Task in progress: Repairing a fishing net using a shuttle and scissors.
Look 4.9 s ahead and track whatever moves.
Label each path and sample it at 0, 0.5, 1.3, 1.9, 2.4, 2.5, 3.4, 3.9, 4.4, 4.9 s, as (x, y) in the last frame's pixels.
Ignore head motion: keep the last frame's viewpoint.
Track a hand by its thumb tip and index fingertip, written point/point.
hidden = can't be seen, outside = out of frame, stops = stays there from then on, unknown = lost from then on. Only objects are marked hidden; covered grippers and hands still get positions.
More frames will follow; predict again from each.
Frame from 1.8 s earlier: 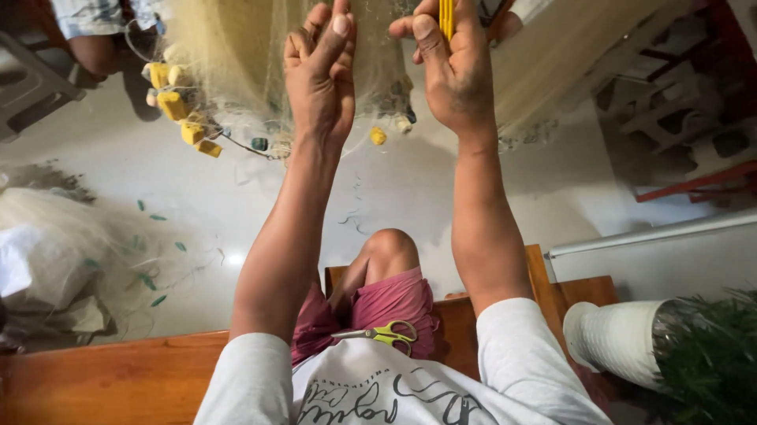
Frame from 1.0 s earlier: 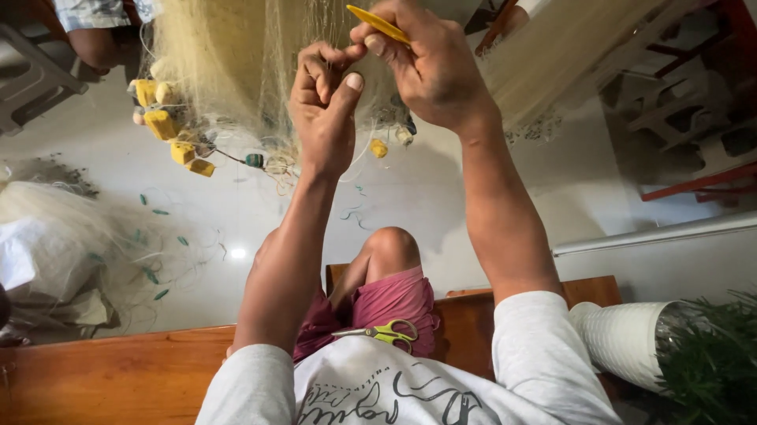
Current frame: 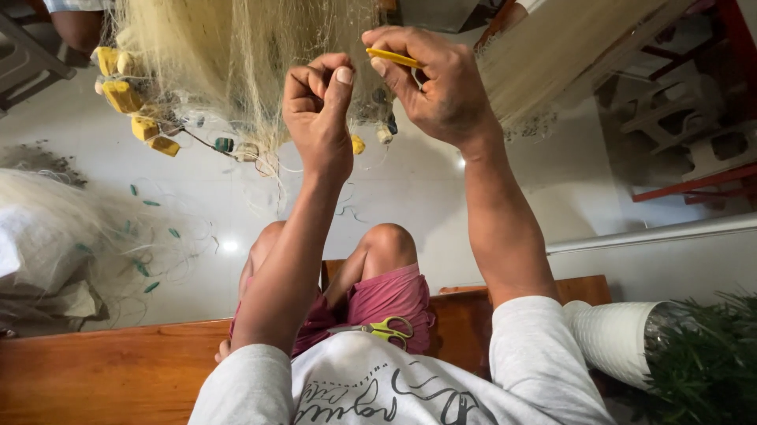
yellow netting shuttle: (402, 60) (404, 56) (400, 63) (378, 42) (313, 81) (341, 178) (387, 46) (375, 48) (531, 103) (415, 178)
pale fishing net with yellow floats: (248, 65) (254, 65) (260, 69) (242, 62) (237, 56) (241, 56) (274, 60) (271, 62) (261, 58) (261, 53)
left hand: (342, 74)/(322, 95) (342, 70)/(321, 93) (337, 80)/(313, 105) (325, 56)/(293, 82) (339, 46)/(303, 62) (334, 38)/(303, 60) (341, 50)/(313, 73) (345, 51)/(315, 74) (331, 44)/(303, 68) (337, 48)/(307, 71)
right hand: (375, 60)/(372, 48) (376, 51)/(376, 47) (364, 83)/(363, 51) (363, 32)/(363, 38) (351, 112)/(356, 93) (362, 185)/(349, 174) (397, 63)/(388, 46) (387, 59)/(380, 42) (521, 119)/(507, 75) (402, 177)/(391, 190)

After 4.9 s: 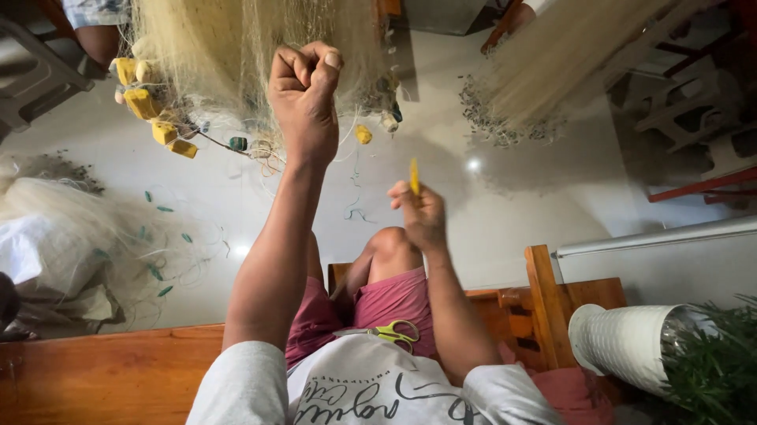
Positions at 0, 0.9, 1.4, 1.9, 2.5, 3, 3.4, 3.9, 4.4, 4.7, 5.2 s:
yellow netting shuttle: (415, 183) (472, 258) (408, 28) (315, 32) (505, 94) (421, 259) (439, 231) (353, 39) (447, 13) (469, 83) (372, 215)
pale fishing net with yellow floats: (258, 65) (262, 65) (240, 65) (236, 56) (250, 50) (272, 56) (278, 61) (251, 59) (233, 53) (224, 52) (243, 59)
left hand: (331, 58)/(303, 81) (328, 83)/(304, 100) (270, 55)/(268, 75) (300, 46)/(297, 51) (281, 58)/(286, 74) (326, 64)/(294, 94) (316, 79)/(305, 93) (280, 46)/(281, 73) (280, 31)/(288, 57) (257, 37)/(270, 50) (334, 57)/(325, 45)
right hand: (403, 183)/(392, 195) (439, 263)/(433, 245) (407, 24)/(397, 7) (296, 38)/outside (494, 126)/(485, 109) (390, 248)/(377, 245) (436, 243)/(422, 200) (351, 29)/(355, 26) (413, 35)/(409, 23) (464, 109)/(460, 102) (373, 212)/(354, 204)

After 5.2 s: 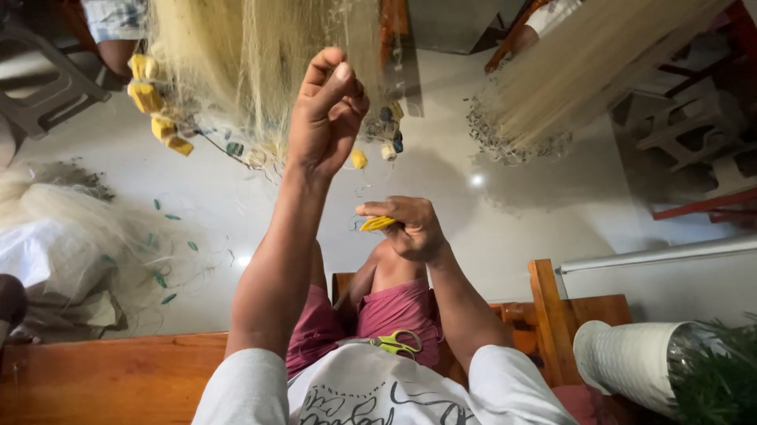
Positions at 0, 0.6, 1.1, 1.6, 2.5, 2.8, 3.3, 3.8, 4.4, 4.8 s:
yellow netting shuttle: (378, 222) (398, 132) (334, 23) (338, 42) (345, 74) (365, 41) (439, 22) (361, 47) (390, 123) (387, 130)
pale fishing net with yellow floats: (263, 71) (291, 69) (300, 67) (291, 66) (286, 70) (279, 66) (268, 69) (273, 81) stops
left hand: (347, 70)/(339, 60) (250, 69)/(256, 64) (248, 58)/(264, 47) (285, 54)/(299, 58) (330, 76)/(269, 71) (284, 54)/(271, 62) (255, 47)/(238, 58) (232, 58)/(207, 66) (236, 81)/(216, 83) (240, 74)/(203, 70)
right hand: (379, 218)/(361, 210) (415, 148)/(389, 143) (346, 27)/(339, 38) unknown

